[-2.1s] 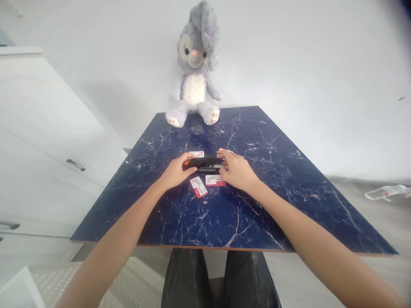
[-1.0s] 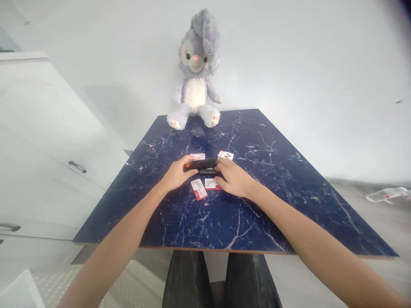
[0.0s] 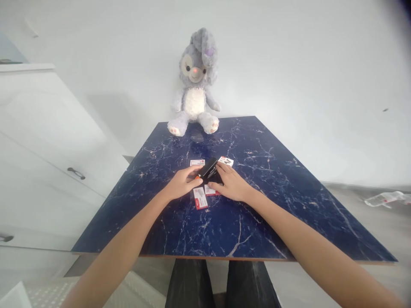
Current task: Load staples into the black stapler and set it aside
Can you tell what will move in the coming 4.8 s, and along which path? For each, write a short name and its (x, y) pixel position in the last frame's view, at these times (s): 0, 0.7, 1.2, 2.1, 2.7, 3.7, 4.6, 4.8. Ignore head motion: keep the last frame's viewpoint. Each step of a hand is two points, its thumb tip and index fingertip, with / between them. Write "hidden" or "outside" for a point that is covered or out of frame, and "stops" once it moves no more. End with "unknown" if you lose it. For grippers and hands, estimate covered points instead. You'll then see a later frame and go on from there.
red and white staple box: (200, 198) (202, 206) (201, 182) (205, 184) stops
red and white staple box: (212, 190) (232, 192) (234, 193) (218, 169) (207, 173) (197, 169) (205, 180) (204, 183)
left hand: (202, 181)/(207, 167) (208, 198)/(208, 186) (203, 192)/(202, 180) (209, 182)/(209, 168) (207, 179)/(200, 169) (199, 169)/(194, 160) (207, 190)/(201, 182) (195, 170)/(197, 164)
right hand: (210, 183)/(210, 164) (222, 181)/(219, 179) (226, 192)/(219, 181) (219, 178)/(222, 166) (211, 183)/(204, 167) (228, 162)/(223, 151) (223, 170)/(222, 164) (222, 170)/(222, 164)

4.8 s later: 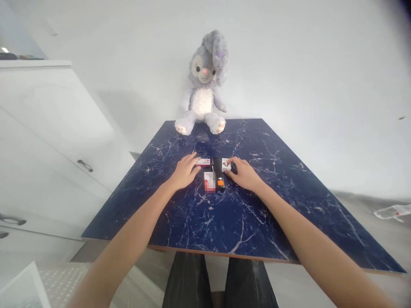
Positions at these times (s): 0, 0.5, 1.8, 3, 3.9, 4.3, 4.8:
black stapler with orange button: (218, 174) (218, 174) (218, 174) (218, 174) (219, 174) (219, 175) (261, 151)
red and white staple box: (210, 187) (210, 187) (210, 187) (210, 187) (210, 187) (210, 189) (252, 166)
red and white staple box: (209, 180) (209, 180) (209, 180) (209, 180) (209, 180) (210, 186) (253, 163)
red and white staple box: (203, 162) (201, 167) (209, 177) (210, 178) (210, 178) (210, 179) (252, 158)
small white box with black print: (226, 165) (227, 165) (228, 167) (207, 167) (207, 167) (207, 167) (246, 151)
left hand: (202, 169)/(203, 164) (199, 171)/(202, 164) (213, 192)/(213, 171) (198, 172)/(203, 161) (194, 168)/(198, 166) (205, 191)/(201, 163) (254, 172)/(249, 157)
right hand: (228, 171)/(228, 165) (228, 171)/(228, 165) (227, 174)/(230, 167) (231, 159)/(225, 163) (223, 165)/(222, 172) (222, 163)/(222, 174) (258, 155)/(261, 163)

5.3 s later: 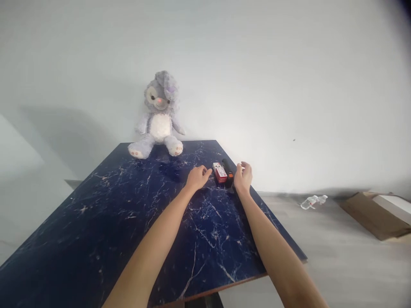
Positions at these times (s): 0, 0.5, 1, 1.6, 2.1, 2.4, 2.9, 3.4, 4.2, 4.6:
black stapler with orange button: (228, 172) (228, 172) (228, 172) (228, 172) (228, 172) (228, 172) (228, 172) (228, 172) (222, 167) (179, 173)
red and white staple box: (222, 180) (222, 180) (222, 180) (222, 180) (222, 180) (222, 180) (222, 180) (222, 180) (217, 180) (172, 190)
red and white staple box: (222, 177) (222, 177) (222, 177) (222, 177) (222, 177) (222, 177) (222, 177) (222, 177) (216, 178) (171, 187)
red and white staple box: (221, 173) (221, 173) (221, 173) (221, 173) (221, 173) (221, 173) (221, 173) (221, 173) (215, 173) (171, 182)
small white box with black print: (217, 166) (217, 166) (217, 166) (217, 166) (217, 166) (217, 166) (217, 166) (217, 166) (211, 168) (170, 174)
left hand: (211, 171)/(207, 173) (155, 177)/(154, 187) (161, 181)/(158, 190) (162, 171)/(159, 180) (165, 175)/(162, 183) (164, 175)/(161, 183) (158, 175)/(155, 184) (158, 177)/(154, 187) (154, 199)/(157, 203) (141, 188)/(141, 180)
right hand: (237, 165)/(238, 162) (178, 170)/(177, 166) (177, 170)/(174, 170) (177, 170)/(175, 170) (177, 170)/(176, 170) (178, 170)/(176, 170) (182, 176)/(179, 179) (188, 182)/(186, 183) (220, 169)/(222, 175) (175, 176)/(180, 180)

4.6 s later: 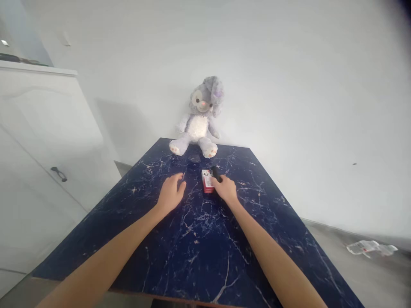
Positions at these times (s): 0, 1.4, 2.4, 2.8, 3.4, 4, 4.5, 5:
black stapler with orange button: (217, 175) (167, 178) (168, 177) (173, 174) stops
red and white staple box: (208, 190) (151, 184) stops
red and white staple box: (208, 187) (151, 180) (149, 179) (148, 178) (144, 178) stops
red and white staple box: (208, 181) (150, 175) (153, 178) (150, 168) (171, 181) (163, 177) (169, 181) (172, 183)
small white box with black print: (207, 174) (157, 169) stops
left hand: (184, 181)/(183, 174) (152, 177)/(149, 170) (152, 179)/(152, 180) (150, 170)/(150, 166) (166, 189)/(171, 178) (155, 181)/(159, 172) (167, 181)/(166, 178) (170, 183)/(168, 181)
right hand: (213, 177)/(216, 182) (186, 178)/(179, 173) (187, 178)/(180, 174) (189, 170)/(187, 168) (187, 175)/(185, 173) (187, 174)/(186, 174) (184, 176)/(183, 176) (182, 179)/(183, 176)

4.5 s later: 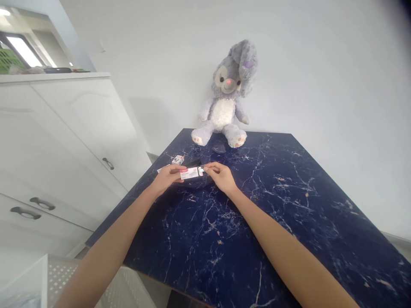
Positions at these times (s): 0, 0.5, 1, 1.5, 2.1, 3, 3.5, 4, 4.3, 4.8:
red and white staple box: (189, 173) (193, 175) (196, 175) (194, 177) (198, 173) (195, 169) (163, 167) hidden hidden hidden
left hand: (187, 173)/(187, 170) (190, 176)/(189, 173) (192, 177)/(191, 174) (191, 178)/(190, 175) (196, 181)/(197, 170) (192, 174)/(191, 166) (166, 164)/(168, 163) (182, 177)/(183, 162) (182, 177)/(183, 163) (168, 165)/(170, 161)
right hand: (205, 168)/(205, 168) (203, 171)/(204, 168) (206, 168)/(208, 170) (204, 171)/(202, 173) (208, 167)/(206, 166) (209, 168)/(206, 165) (207, 177)/(207, 167) (201, 185)/(203, 184) (200, 184)/(202, 186) (205, 178)/(204, 177)

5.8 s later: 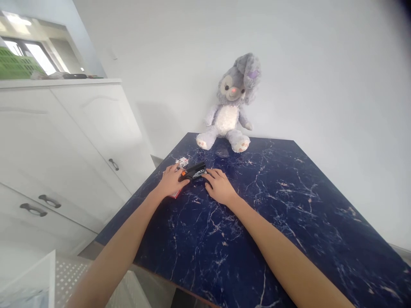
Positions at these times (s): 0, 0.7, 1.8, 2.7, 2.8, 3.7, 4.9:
black stapler with orange button: (194, 172) (195, 172) (230, 194) (248, 196) (248, 196) (239, 192) (245, 189)
red and white staple box: (175, 193) (174, 193) (201, 213) (215, 227) stops
red and white staple box: hidden hidden hidden (231, 209) (231, 209) (227, 211) (231, 197)
small white box with black print: (183, 162) (183, 162) (213, 178) (220, 177) stops
left hand: (188, 181)/(186, 172) (187, 182)/(186, 167) (222, 201)/(219, 183) (226, 205)/(236, 195) (227, 202)/(235, 189) (222, 196)/(229, 186) (222, 189)/(226, 187)
right hand: (207, 182)/(203, 175) (208, 182)/(206, 172) (235, 202)/(235, 185) (254, 203)/(255, 183) (255, 202)/(257, 182) (241, 219)/(226, 211) (248, 210)/(244, 195)

